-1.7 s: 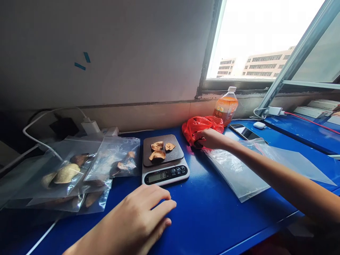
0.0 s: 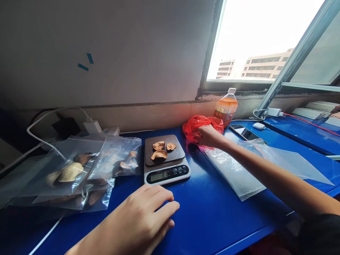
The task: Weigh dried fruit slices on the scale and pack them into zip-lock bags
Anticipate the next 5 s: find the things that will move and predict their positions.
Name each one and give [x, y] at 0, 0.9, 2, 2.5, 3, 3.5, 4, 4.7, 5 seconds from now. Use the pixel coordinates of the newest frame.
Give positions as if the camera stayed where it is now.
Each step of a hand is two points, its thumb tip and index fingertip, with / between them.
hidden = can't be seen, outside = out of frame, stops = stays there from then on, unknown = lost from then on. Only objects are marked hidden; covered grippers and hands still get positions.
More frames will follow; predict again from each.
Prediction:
clear zip-lock bag: [237, 171] [237, 171] [237, 171] [237, 171] [240, 174] outside outside outside outside
left hand: [171, 216]/[181, 214] [168, 216]/[179, 215] [176, 228]/[184, 228] [176, 232]/[181, 234] [177, 235]/[185, 234] [154, 204]/[178, 200] [171, 226]/[171, 237] [153, 232]/[145, 252] [142, 227]/outside
right hand: [196, 135]/[195, 137] [200, 137]/[200, 139] [227, 145]/[223, 147] [220, 148]/[215, 148] [220, 151]/[219, 152] [184, 197]/[184, 207] [185, 226]/[187, 236] [176, 227]/[181, 208] [179, 202]/[177, 204]

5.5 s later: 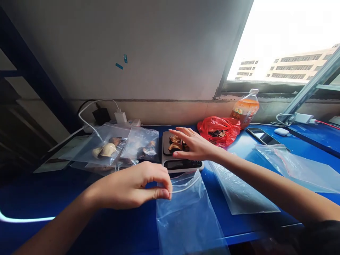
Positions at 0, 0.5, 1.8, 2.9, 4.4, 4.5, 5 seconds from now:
clear zip-lock bag: [189, 218] [188, 218] [186, 211] [166, 206] [143, 171] [124, 153] [126, 152]
handful of dried fruit slices: [177, 144] [180, 139] [183, 168] [169, 225] [151, 191] [132, 167] [133, 160]
left hand: [171, 195]/[167, 204] [169, 188]/[168, 196] [170, 166]/[173, 168] [170, 153]/[168, 148] [130, 132]/[112, 140] [106, 129]/[92, 129] [128, 121]/[116, 102]
right hand: [173, 156]/[168, 131] [175, 138]/[177, 139] [158, 145]/[173, 158] [181, 164]/[181, 165] [200, 158]/[202, 158] [225, 152]/[224, 155] [241, 137]/[237, 140]

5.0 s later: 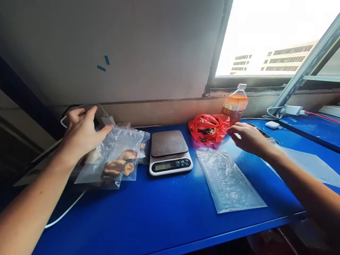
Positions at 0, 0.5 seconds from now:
left hand: [113, 125]/[98, 107] [134, 147]/[131, 128]
right hand: [231, 134]/[227, 137] [200, 128]/[202, 125]

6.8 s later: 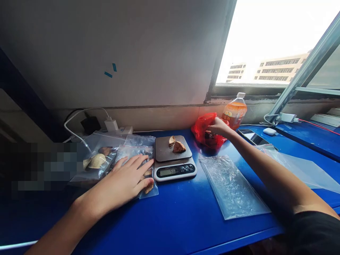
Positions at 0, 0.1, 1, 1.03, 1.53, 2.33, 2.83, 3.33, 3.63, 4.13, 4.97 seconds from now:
dark dried fruit slice: hidden hidden hidden hidden hidden hidden hidden [178, 168] [167, 165] [163, 150] [162, 151]
left hand: [150, 177]/[153, 161] [150, 177]/[153, 161] [151, 179]/[153, 162] [150, 179]/[153, 162] [147, 179]/[153, 163] [148, 183]/[154, 166] [149, 184]/[154, 165] [163, 173]/[166, 162] [162, 165]/[159, 171] [165, 149]/[158, 149] [152, 163]/[156, 159]

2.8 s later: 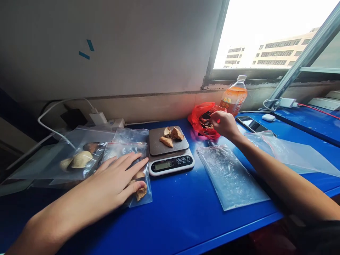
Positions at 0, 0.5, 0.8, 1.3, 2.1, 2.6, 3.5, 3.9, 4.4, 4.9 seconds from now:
dark dried fruit slice: hidden [174, 165] [161, 163] [156, 146] stops
small dark dried fruit slice: hidden hidden hidden hidden hidden hidden hidden hidden [205, 114] [177, 122]
left hand: [143, 180]/[148, 160] [157, 170]/[160, 156] [155, 161]/[153, 166] [159, 142]/[152, 142] [144, 159]/[149, 153] [150, 155]/[156, 153] [145, 155]/[150, 152] [143, 154]/[148, 150] [141, 155]/[146, 150] [142, 155]/[147, 155]
right hand: [213, 120]/[211, 121] [185, 163]/[186, 167] [181, 163]/[177, 162] [208, 127]/[205, 131] [221, 117]/[215, 117] [211, 121]/[211, 125] [208, 127]/[205, 129] [204, 120]/[203, 121] [209, 118]/[208, 122] [180, 124]/[179, 127]

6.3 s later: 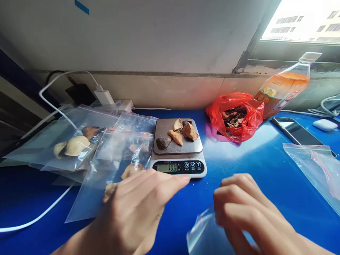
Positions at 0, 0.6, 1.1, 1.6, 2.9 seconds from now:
clear zip-lock bag: [215, 237] [207, 244] [210, 254] [208, 243] [212, 250]
left hand: [162, 198]/[191, 184] [178, 223]/[184, 244] outside/[194, 247] [165, 226]/[163, 241] [176, 213]/[181, 222]

